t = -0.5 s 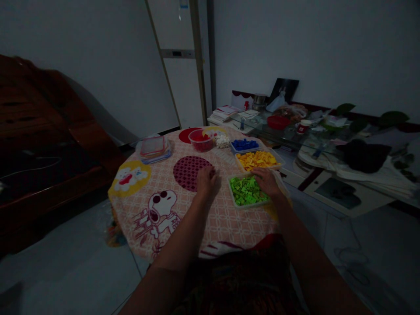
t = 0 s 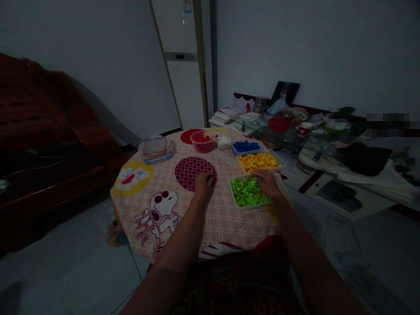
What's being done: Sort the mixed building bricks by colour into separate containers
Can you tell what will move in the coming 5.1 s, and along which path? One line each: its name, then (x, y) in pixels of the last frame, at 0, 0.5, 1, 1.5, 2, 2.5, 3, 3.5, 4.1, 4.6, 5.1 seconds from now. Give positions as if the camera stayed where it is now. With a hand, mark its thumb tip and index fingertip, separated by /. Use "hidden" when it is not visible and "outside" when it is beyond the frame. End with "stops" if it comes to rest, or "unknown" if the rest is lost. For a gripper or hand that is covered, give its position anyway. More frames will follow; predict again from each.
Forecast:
clear plastic lid: (155, 145) (155, 145) (155, 145) (155, 145) (155, 145) (155, 145) (155, 145) (156, 146) (157, 148) (171, 153) (172, 152)
red-rimmed rectangular lid: (155, 147) (155, 147) (155, 147) (155, 147) (155, 147) (155, 147) (155, 147) (156, 147) (157, 148) (171, 153) (172, 150)
stack of blue- and yellow-rimmed lids: (157, 155) (157, 155) (157, 155) (157, 155) (157, 155) (157, 155) (157, 155) (159, 156) (161, 157) (172, 162) (173, 160)
left hand: (211, 179)/(214, 176) (225, 179)/(228, 174) (239, 183)/(244, 177) (222, 175)/(223, 169) (168, 161)/(160, 156) (147, 158)/(138, 158) (145, 159)/(138, 159) unknown

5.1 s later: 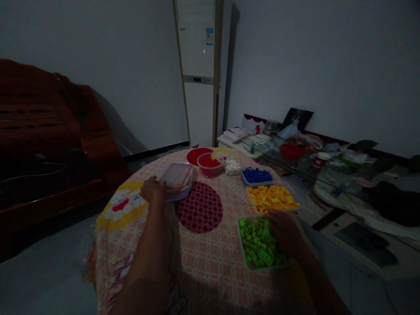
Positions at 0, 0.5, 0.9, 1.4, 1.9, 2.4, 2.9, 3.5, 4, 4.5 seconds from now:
clear plastic lid: (177, 175) (177, 174) (177, 176) (176, 175) (177, 174) (179, 176) (226, 184) (236, 161) (231, 161) (230, 162)
left hand: (163, 181)/(158, 178) (166, 183)/(160, 180) (163, 185)/(161, 180) (159, 187)/(157, 180) (157, 185)/(158, 177) (178, 180)/(182, 171) (209, 182)/(213, 176) (209, 175)/(212, 167) stops
right hand: (272, 222)/(265, 216) (271, 220)/(265, 215) (270, 219)/(265, 215) (267, 215)/(263, 211) (258, 205)/(252, 202) (237, 190)/(235, 181) (241, 180)/(241, 183) (255, 158)/(252, 155) (242, 158)/(238, 156) (240, 161)/(235, 158)

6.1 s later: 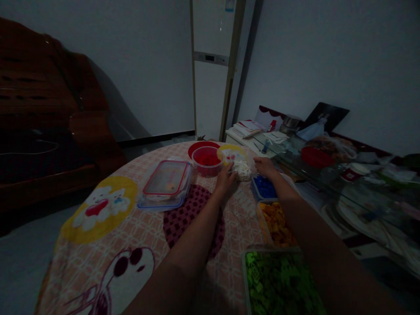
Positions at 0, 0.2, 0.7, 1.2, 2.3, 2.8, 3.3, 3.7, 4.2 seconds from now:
right hand: (256, 166)/(250, 161) (253, 167)/(248, 163) (252, 168)/(248, 168) (253, 170)/(248, 166) (246, 159)/(244, 163) unknown

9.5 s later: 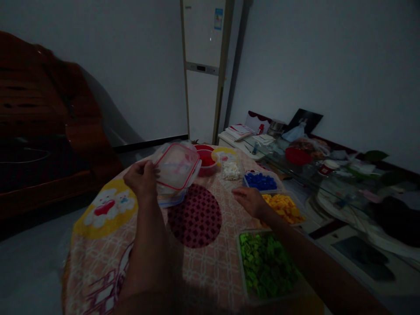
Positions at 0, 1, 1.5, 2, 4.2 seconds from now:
red-rimmed rectangular lid: (176, 166) (170, 164) (176, 163) (181, 163) (256, 175)
left hand: (150, 164)/(152, 164) (143, 164)/(143, 163) (149, 162)/(149, 162) (156, 160)/(157, 161) (242, 175)/(238, 171)
right hand: (235, 197)/(229, 194) (245, 170)/(247, 161) (277, 180)/(275, 182) (273, 178)/(270, 180) (273, 172)/(273, 168)

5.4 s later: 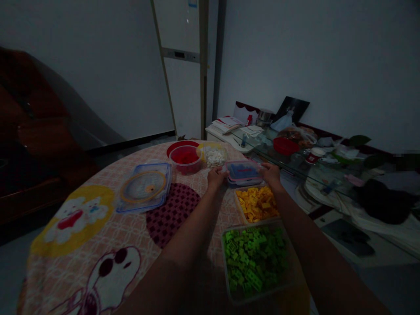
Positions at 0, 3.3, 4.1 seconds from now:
left hand: (229, 173)/(223, 170) (232, 182)/(225, 166) (233, 186)/(231, 172)
right hand: (258, 169)/(259, 165) (242, 181)/(244, 169) (242, 181)/(245, 169)

